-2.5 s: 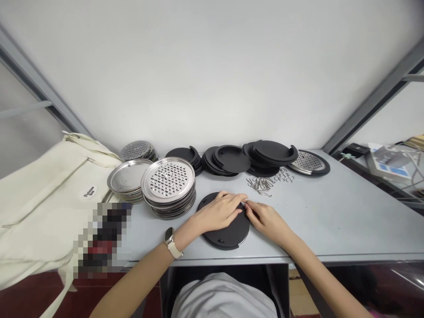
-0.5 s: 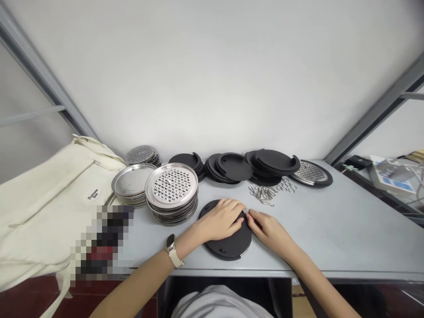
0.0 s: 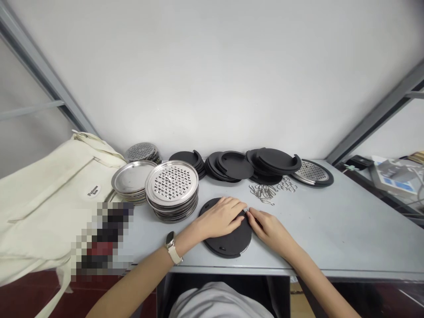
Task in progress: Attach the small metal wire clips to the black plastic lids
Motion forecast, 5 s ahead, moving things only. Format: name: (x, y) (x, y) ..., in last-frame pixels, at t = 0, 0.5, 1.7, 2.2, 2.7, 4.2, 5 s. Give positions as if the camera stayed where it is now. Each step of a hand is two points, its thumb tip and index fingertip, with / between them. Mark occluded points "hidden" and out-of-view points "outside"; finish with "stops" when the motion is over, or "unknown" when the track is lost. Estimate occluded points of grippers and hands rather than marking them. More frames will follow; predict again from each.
left hand: (244, 218)/(250, 211) (244, 218)/(254, 210) (243, 218)/(253, 198) (244, 219)/(253, 197) (245, 219)/(254, 199) (247, 218)/(248, 218) (244, 210)/(247, 211)
right hand: (248, 214)/(252, 224) (249, 214)/(247, 220) (251, 211)/(255, 223) (252, 211)/(256, 223) (254, 209)/(259, 220) (256, 213)/(257, 214) (250, 220)/(249, 219)

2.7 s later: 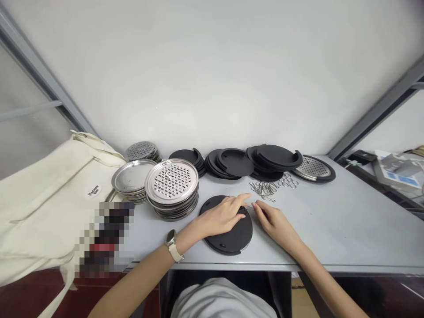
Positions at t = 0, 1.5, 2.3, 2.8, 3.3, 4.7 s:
small metal wire clip: (252, 204) (250, 213) (246, 208) stops
left hand: (245, 217)/(254, 196) (247, 215)/(248, 215) (244, 207)/(247, 208) (238, 203)/(241, 191) (243, 214)/(239, 204) (246, 216)/(249, 211)
right hand: (254, 206)/(259, 217) (256, 210)/(257, 211) (251, 217)/(249, 216) (251, 210)/(255, 218) stops

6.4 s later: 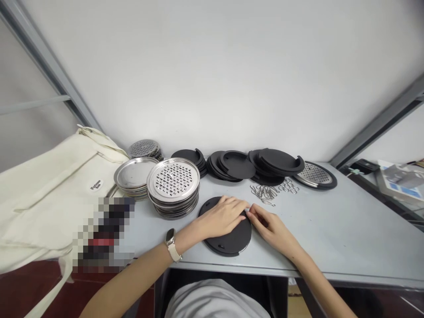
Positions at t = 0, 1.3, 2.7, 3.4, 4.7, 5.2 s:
right hand: (249, 213)/(255, 223) (250, 212)/(251, 222) (251, 213)/(247, 220) (251, 214)/(248, 221) (251, 213)/(244, 216) (252, 213)/(247, 219)

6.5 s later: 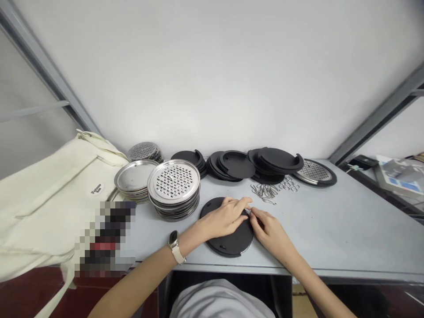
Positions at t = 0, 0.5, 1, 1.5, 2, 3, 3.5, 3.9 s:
left hand: (245, 216)/(255, 205) (246, 217)/(254, 205) (247, 218)/(252, 209) (246, 217)/(255, 208) (248, 217)/(251, 212) stops
right hand: (251, 214)/(249, 222) (251, 214)/(251, 223) (251, 214)/(252, 225) (252, 214)/(249, 222) (252, 213)/(249, 221) (252, 214)/(254, 225) stops

